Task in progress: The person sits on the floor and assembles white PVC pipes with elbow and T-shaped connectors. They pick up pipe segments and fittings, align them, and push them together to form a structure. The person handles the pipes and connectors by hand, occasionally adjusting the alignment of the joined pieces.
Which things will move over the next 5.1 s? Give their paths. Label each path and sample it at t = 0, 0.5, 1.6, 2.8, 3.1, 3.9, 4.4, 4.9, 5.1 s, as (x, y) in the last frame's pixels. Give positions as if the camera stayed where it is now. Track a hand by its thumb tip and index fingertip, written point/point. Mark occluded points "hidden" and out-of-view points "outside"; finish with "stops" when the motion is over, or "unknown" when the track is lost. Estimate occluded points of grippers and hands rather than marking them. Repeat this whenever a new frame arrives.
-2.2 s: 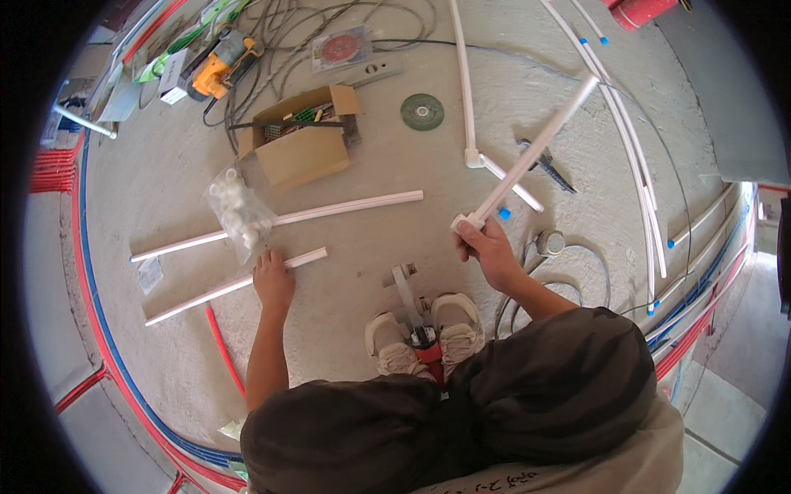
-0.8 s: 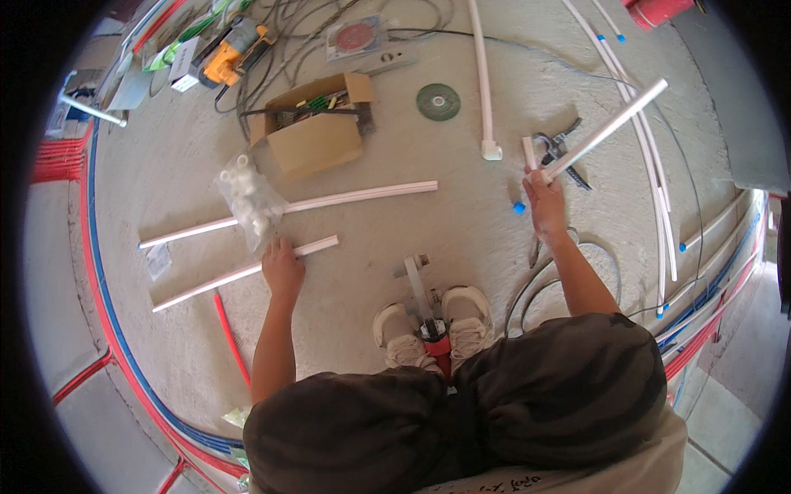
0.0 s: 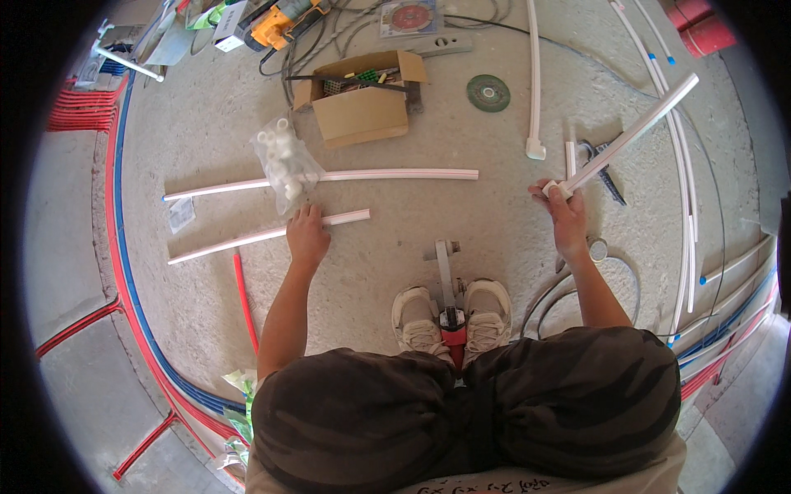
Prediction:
straight white pipe with red stripe: (267, 235) (299, 224) (447, 188) (322, 174) (333, 195) (311, 227) (255, 248) (279, 255) (283, 253)
white pipe with elbow fitting: (624, 138) (616, 140) (678, 173) (643, 149) (610, 143) (633, 126) (606, 130) (555, 152) (623, 210)
left hand: (319, 227)/(319, 214) (341, 211)/(344, 204) (280, 185)/(267, 199) (238, 180)/(244, 189) (260, 199)/(262, 200) (498, 238)/(486, 210) (331, 245)/(323, 234) (347, 249)/(340, 243) (360, 244)/(355, 234)
right hand: (555, 187)/(549, 182) (539, 171)/(510, 177) (670, 163)/(652, 159) (607, 143)/(572, 135) (584, 136)/(554, 133) (644, 147)/(608, 137) (549, 205)/(545, 202) (505, 237)/(502, 232) (513, 248)/(503, 233)

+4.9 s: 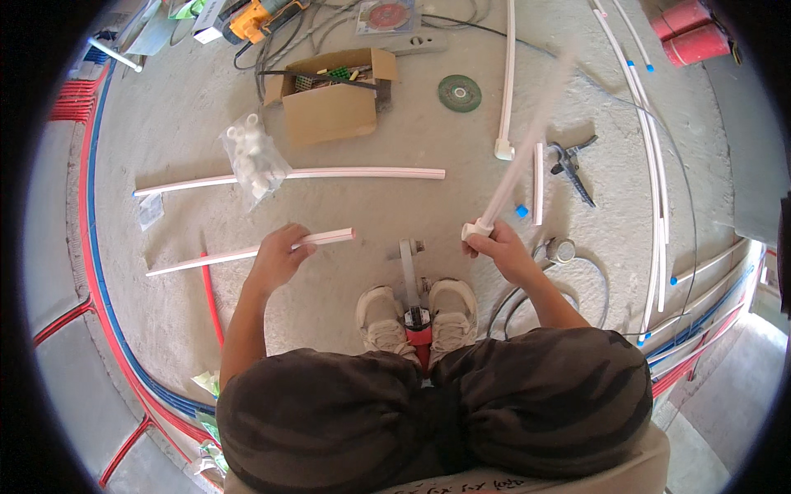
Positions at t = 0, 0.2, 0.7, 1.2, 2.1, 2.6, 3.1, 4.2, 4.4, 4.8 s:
straight white pipe with red stripe: (245, 253) (248, 252) (254, 256) (257, 265) (303, 175) (129, 246) (234, 237) (253, 249) (193, 256) (161, 285)
white pipe with elbow fitting: (524, 153) (591, 211) (559, 180) (557, 191) (710, 247) (649, 169) (608, 164) (632, 172) (660, 190) (620, 179)
left hand: (312, 248)/(305, 241) (325, 243)/(320, 233) (341, 252)/(336, 241) (359, 253)/(346, 255) (218, 201)/(214, 208) (213, 188)/(204, 187) (292, 196)/(294, 194) (394, 246)/(400, 222) (270, 238)/(270, 232) (223, 258)/(206, 261)
right hand: (470, 237)/(468, 232) (479, 248)/(469, 233) (476, 264)/(471, 252) (477, 250)/(469, 243) (695, 196)/(686, 193) (583, 176)/(565, 166) (546, 191)/(528, 186) (589, 176)/(538, 154) (596, 184)/(560, 164) (530, 205)/(510, 186)

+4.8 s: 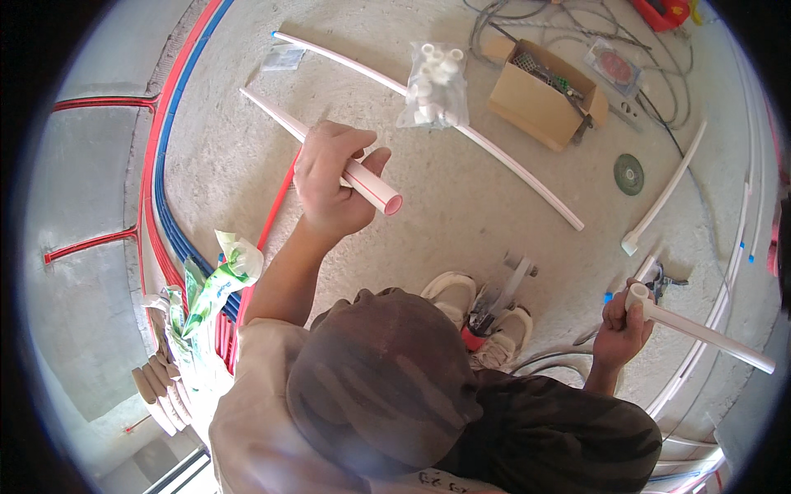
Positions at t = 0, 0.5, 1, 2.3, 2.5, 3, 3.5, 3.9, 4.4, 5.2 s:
straight white pipe with red stripe: (297, 128) (325, 121) (325, 119) (371, 134) (382, 145) (387, 196) (385, 186) (386, 191) (382, 198) (387, 199)
white pipe with elbow fitting: (702, 332) (698, 342) (698, 338) (686, 338) (671, 339) (627, 317) (602, 345) (620, 318) (623, 346) (616, 329)
left hand: (387, 155)/(376, 145) (406, 179)/(423, 164) (410, 174)/(426, 156) (448, 198)/(460, 176) (454, 210)/(466, 192) (466, 253)/(460, 243) (474, 253)/(460, 241) (471, 254)/(458, 242) (462, 255)/(454, 243) (470, 250)/(459, 237)
right hand: (640, 305)/(633, 280) (641, 311)/(634, 287) (635, 309)/(629, 286) (625, 311)/(621, 292) (599, 314)/(601, 298) (537, 300)/(542, 286) (528, 291)/(535, 276) (531, 295)/(534, 280) (542, 296)/(548, 281) (529, 295)/(532, 283)

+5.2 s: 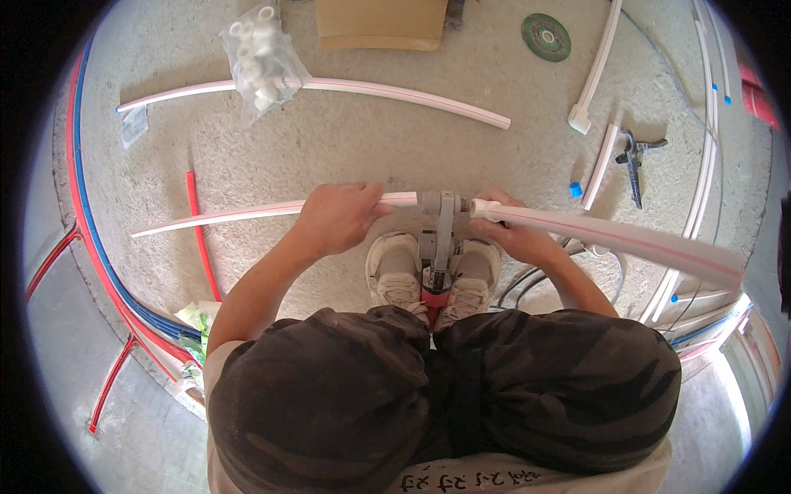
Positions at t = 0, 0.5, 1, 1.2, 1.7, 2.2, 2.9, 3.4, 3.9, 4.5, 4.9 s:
straight white pipe with red stripe: (272, 210) (265, 223) (266, 228) (272, 222) (294, 215) (293, 220) (261, 233) (274, 230) stops
white pipe with elbow fitting: (596, 231) (584, 261) (603, 225) (609, 224) (527, 143) (533, 141) (557, 175) (542, 153) (545, 152) (541, 145) (537, 144)
left hand: (385, 210)/(368, 201) (379, 216)/(362, 210) (379, 215)/(362, 209) (376, 211)/(362, 204) (353, 192)/(336, 194) (354, 192)/(337, 195) (356, 193)/(340, 192) (343, 186)/(330, 190) (350, 183)/(330, 190) stops
right hand: (476, 226)/(476, 209) (481, 222)/(483, 200) (484, 223)/(486, 207) (480, 226)/(480, 214) (451, 217)/(456, 201) (455, 212)/(459, 199) (466, 211)/(470, 201) (459, 206)/(465, 191) (466, 208)/(466, 200) (461, 209)/(466, 197) (458, 209)/(463, 194)

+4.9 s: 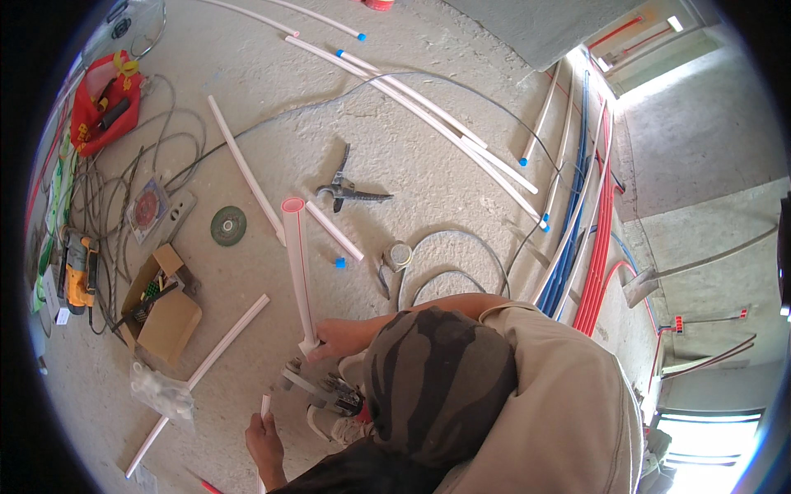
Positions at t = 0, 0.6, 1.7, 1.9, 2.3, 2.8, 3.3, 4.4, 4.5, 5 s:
straight white pipe with red stripe: (263, 469) (262, 467) (262, 484) (252, 482) (243, 471) (244, 467) (249, 464) stops
white pipe with elbow fitting: (299, 278) (302, 276) (331, 267) (386, 270) (373, 296) (389, 308) (378, 292) (377, 276) (370, 274) (343, 256)
left hand: (268, 414)/(267, 427) (268, 412)/(267, 424) (273, 414)/(272, 426) (276, 416)/(272, 423) (287, 414)/(280, 420) (293, 411)/(284, 418) (297, 411)/(289, 416) (298, 407)/(294, 415) stops
right hand: (312, 364)/(311, 350) (314, 363)/(311, 348) (320, 356)/(319, 350) (329, 350)/(324, 339) (326, 362)/(320, 350) (330, 364)/(321, 354) (331, 369)/(321, 357) (337, 371)/(336, 362) (334, 371)/(333, 364) (335, 371)/(332, 368)

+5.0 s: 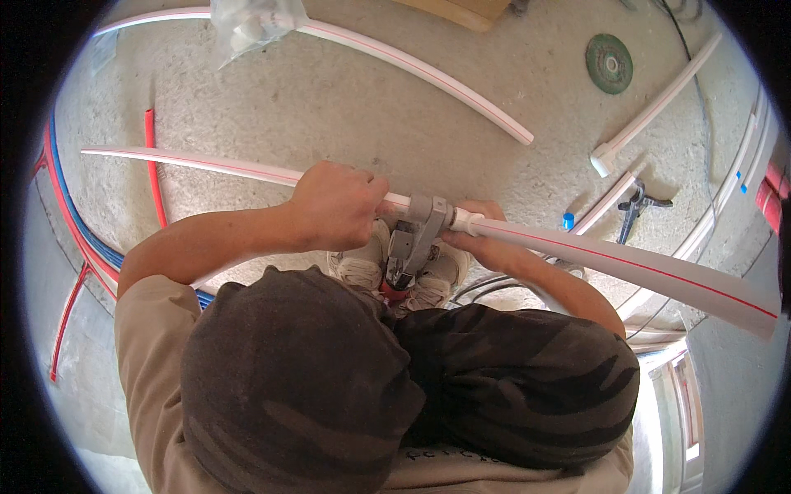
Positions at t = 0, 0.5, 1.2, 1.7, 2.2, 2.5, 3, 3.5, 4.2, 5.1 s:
straight white pipe with red stripe: (241, 168) (244, 167) (245, 165) (227, 169) (227, 166) (229, 166) (236, 164) (239, 164) (239, 170) (230, 238)
white pipe with elbow fitting: (599, 256) (582, 312) (577, 315) (579, 258) (584, 235) (591, 255) (588, 267) (590, 259) (585, 272) (598, 381)
left hand: (378, 211)/(364, 200) (379, 210)/(367, 201) (378, 210)/(368, 201) (388, 202)/(369, 194) (392, 195)/(372, 185) (395, 201)/(377, 191) (391, 204)/(375, 195) (390, 199)/(372, 188) (373, 195)/(350, 187) (411, 281)/(376, 270)
right hand: (444, 238)/(444, 229) (441, 237)/(442, 224) (440, 236)/(438, 222) (439, 232)/(435, 215) (441, 229)/(438, 212) (443, 229)/(440, 213) (446, 229)/(445, 216) (446, 230)/(446, 211) (459, 231)/(467, 210) (529, 272)/(549, 254)

